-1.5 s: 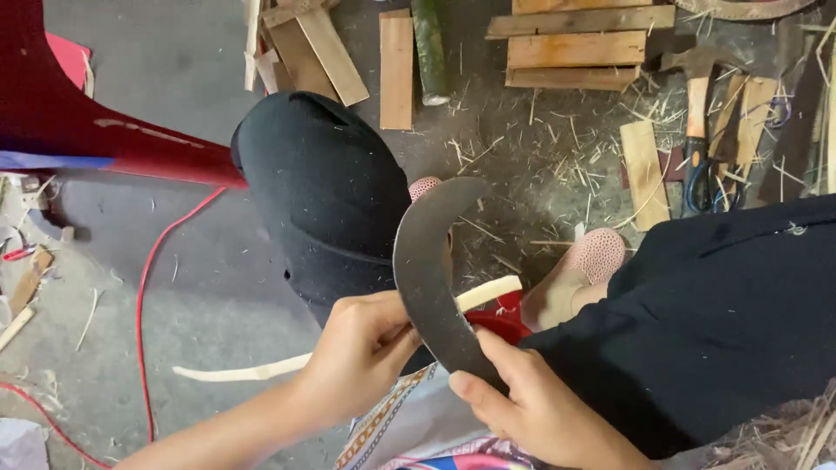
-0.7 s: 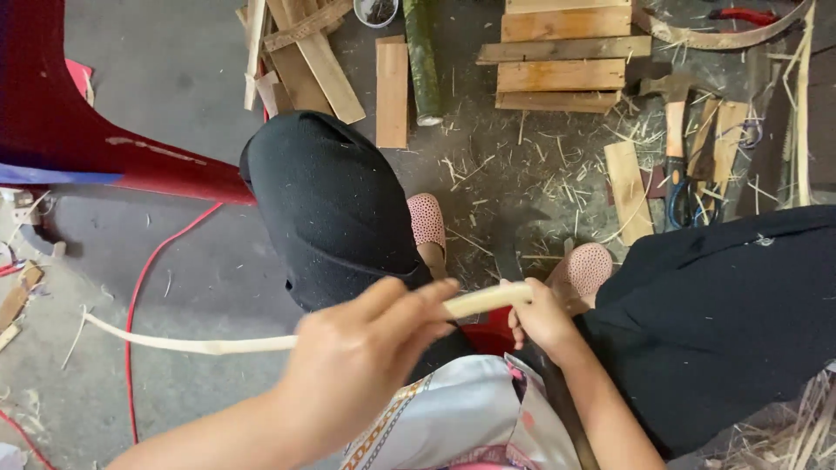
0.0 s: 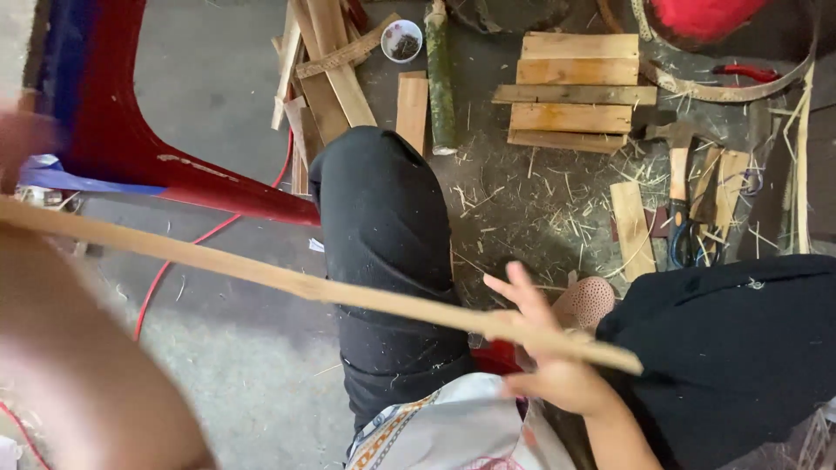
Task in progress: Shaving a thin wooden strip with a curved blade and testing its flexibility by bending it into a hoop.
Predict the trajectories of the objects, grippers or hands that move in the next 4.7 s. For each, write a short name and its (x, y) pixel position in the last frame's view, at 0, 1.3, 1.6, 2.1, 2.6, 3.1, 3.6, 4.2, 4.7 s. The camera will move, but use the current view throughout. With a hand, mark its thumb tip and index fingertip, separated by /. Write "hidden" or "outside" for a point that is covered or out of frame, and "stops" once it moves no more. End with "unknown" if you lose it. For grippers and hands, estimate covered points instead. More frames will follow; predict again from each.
thin wooden strip: (308, 287) (462, 331) (450, 301) (494, 306) (481, 301) (480, 287) (482, 272) (488, 314) (504, 314)
left hand: (21, 164)/(65, 100) (282, 236)/(289, 200) (190, 295)/(185, 289) (479, 314)/(460, 317) (464, 313)/(443, 308) (409, 306)/(407, 292) (378, 302)/(396, 283) (473, 319)/(466, 323) (484, 327)/(476, 322)
right hand: (494, 380)/(516, 264) (671, 281)/(685, 255) (693, 272)/(694, 259) (642, 308)/(646, 279) (589, 309)/(608, 299) (627, 296)/(646, 283) (597, 305)/(617, 297) (537, 319)/(561, 289) (540, 316)/(565, 294)

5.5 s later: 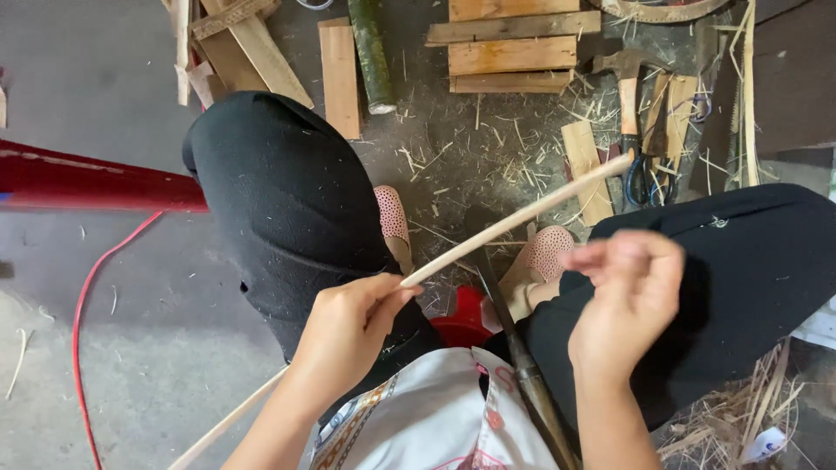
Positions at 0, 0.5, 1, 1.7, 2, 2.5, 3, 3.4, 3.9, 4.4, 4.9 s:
thin wooden strip: (418, 275) (415, 254) (394, 251) (431, 296) (435, 301) (444, 300) (445, 294) (448, 295) (433, 294) (444, 299) (460, 283)
curved billhook blade: (504, 313) (484, 277) (563, 252) (551, 275) (530, 278) (538, 268) (568, 274) (488, 290) (465, 300) (469, 303) (439, 318)
left hand: (405, 296)/(412, 295) (408, 264)/(431, 272) (385, 264)/(416, 263) (395, 317)/(402, 319) (395, 324)/(403, 325) (430, 314)/(442, 327) (409, 318)/(414, 328) (424, 319)/(426, 318) (407, 307)/(422, 302) (440, 309)/(438, 334) (421, 320)/(424, 339)
right hand: (626, 250)/(616, 245) (482, 299)/(492, 283) (617, 260)/(541, 214) (576, 343)/(527, 247) (549, 325)/(524, 243) (552, 320)/(533, 240) (579, 296)/(555, 219) (505, 326)/(488, 258) (478, 347)/(471, 263) (475, 344)/(475, 254) (451, 362)/(450, 288)

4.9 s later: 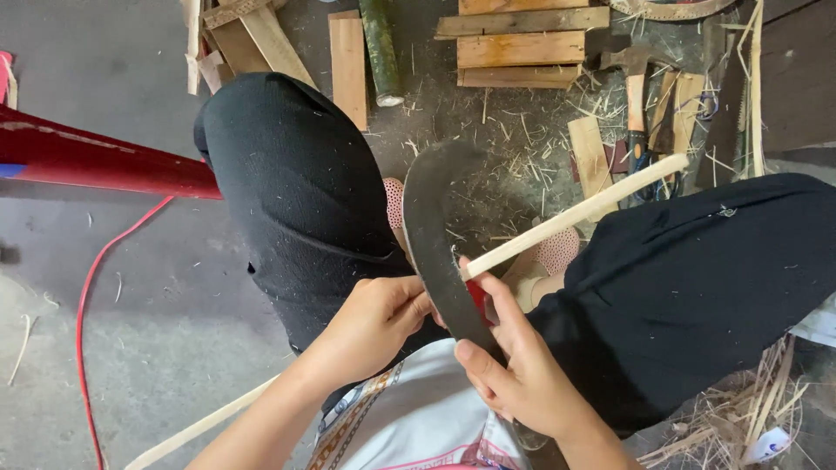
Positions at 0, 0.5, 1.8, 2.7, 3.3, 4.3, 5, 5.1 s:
thin wooden strip: (473, 268) (469, 291) (387, 290) (385, 317) (428, 316) (376, 309) (355, 327) (340, 323)
curved billhook blade: (451, 300) (435, 303) (436, 293) (432, 290) (412, 347) (372, 346) (358, 364) (346, 361)
left hand: (432, 302)/(435, 321) (422, 315)/(426, 324) (403, 288)/(422, 294) (412, 335)/(427, 296) (393, 338)/(411, 373) (346, 338)/(381, 357) (323, 356)/(356, 380) (305, 353)/(345, 366)
right hand: (461, 343)/(462, 272) (458, 351)/(442, 329) (459, 342)/(436, 322) (447, 349)/(432, 321) (425, 253)/(412, 250) (278, 291)/(259, 257) (314, 252)/(315, 225) (374, 126)/(379, 100)

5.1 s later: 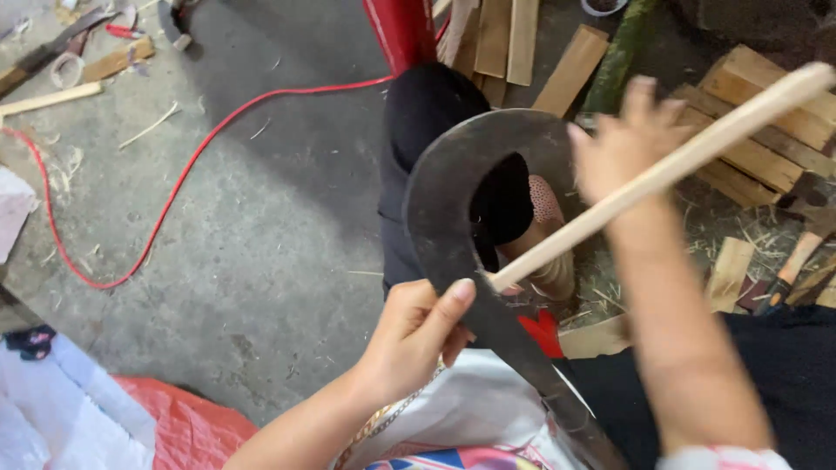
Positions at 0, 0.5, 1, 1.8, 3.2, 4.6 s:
thin wooden strip: (503, 279) (506, 257) (504, 242) (505, 230) (487, 249) (605, 271)
curved billhook blade: (490, 313) (486, 289) (480, 272) (475, 262) (476, 288) (655, 288)
left hand: (462, 286)/(481, 317) (464, 261)/(505, 274) (460, 247)/(501, 258) (460, 237)/(499, 251) (453, 252)/(491, 264) (527, 303)/(526, 275)
right hand: (578, 132)/(592, 113) (526, 350)/(519, 342) (696, 327)/(731, 320) (819, 318)/outside (516, 280)/(485, 311) (659, 312)/(650, 238)

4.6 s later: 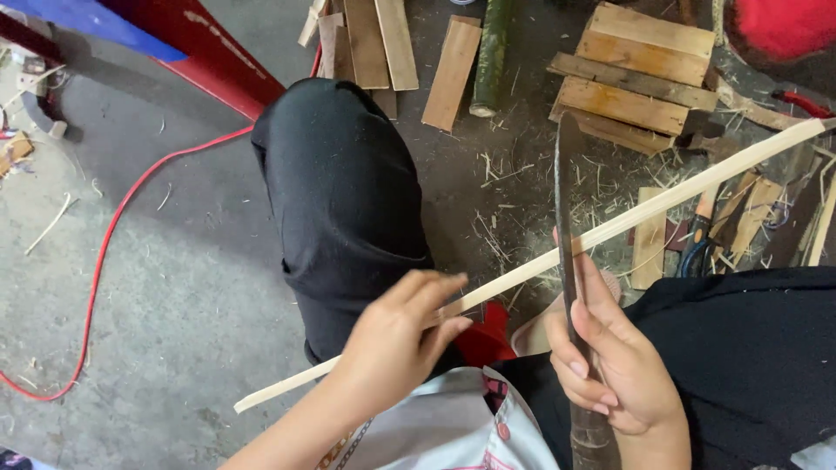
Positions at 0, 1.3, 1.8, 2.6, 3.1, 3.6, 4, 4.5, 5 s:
thin wooden strip: (522, 273) (552, 244) (478, 239) (516, 210) (524, 180) (535, 223) (542, 255) (485, 258) (483, 259)
curved billhook blade: (570, 281) (472, 270) (577, 255) (472, 264) (494, 263) (485, 275) (479, 279) (563, 250) (515, 269)
left hand: (458, 319)/(451, 292) (452, 278)/(461, 273) (396, 271)/(406, 274) (431, 250)/(444, 241) (432, 232)/(449, 220) (461, 253)/(475, 249) (465, 270)/(466, 276) (414, 291)/(427, 281) (415, 285)/(430, 282)
right hand: (575, 305)/(558, 232) (484, 316)/(487, 245) (575, 305)/(570, 248) (485, 307)/(491, 239) (503, 326)/(515, 246) (503, 324)/(489, 281) (495, 319)/(482, 290) (553, 321)/(568, 277) (525, 319)/(527, 260)

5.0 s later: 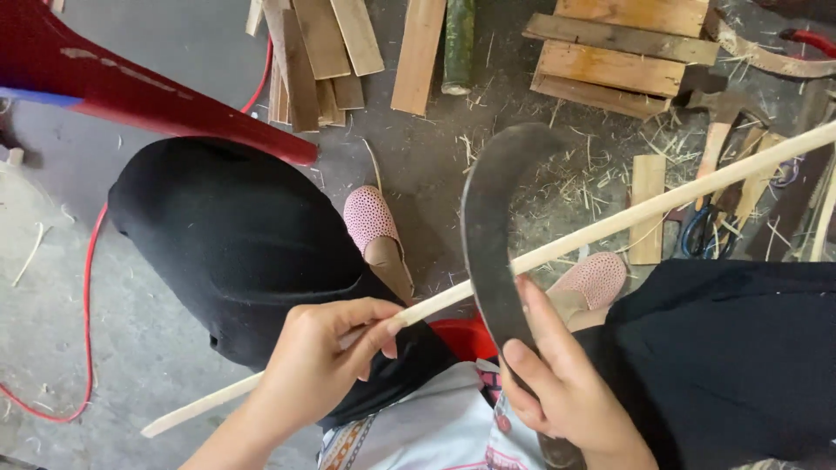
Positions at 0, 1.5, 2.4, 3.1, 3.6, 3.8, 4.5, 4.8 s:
thin wooden strip: (460, 292) (442, 292) (500, 299) (526, 303) (526, 321) (523, 344) (486, 320) (503, 302)
curved billhook blade: (498, 294) (672, 258) (450, 321) (452, 322) (438, 337) (430, 353) (680, 310) (476, 334)
left hand: (388, 334)/(405, 326) (391, 338)/(406, 325) (428, 338)/(440, 338) (432, 352)/(435, 338) (434, 371)/(448, 361) (425, 391)/(440, 382) (422, 370)/(441, 357) (436, 355)/(455, 335)
right hand: (513, 352)/(511, 279) (641, 329)/(639, 254) (467, 379)/(462, 289) (474, 381)/(467, 304) (469, 404)/(461, 313) (460, 422)/(450, 336) (647, 399)/(631, 301) (506, 399)/(508, 303)

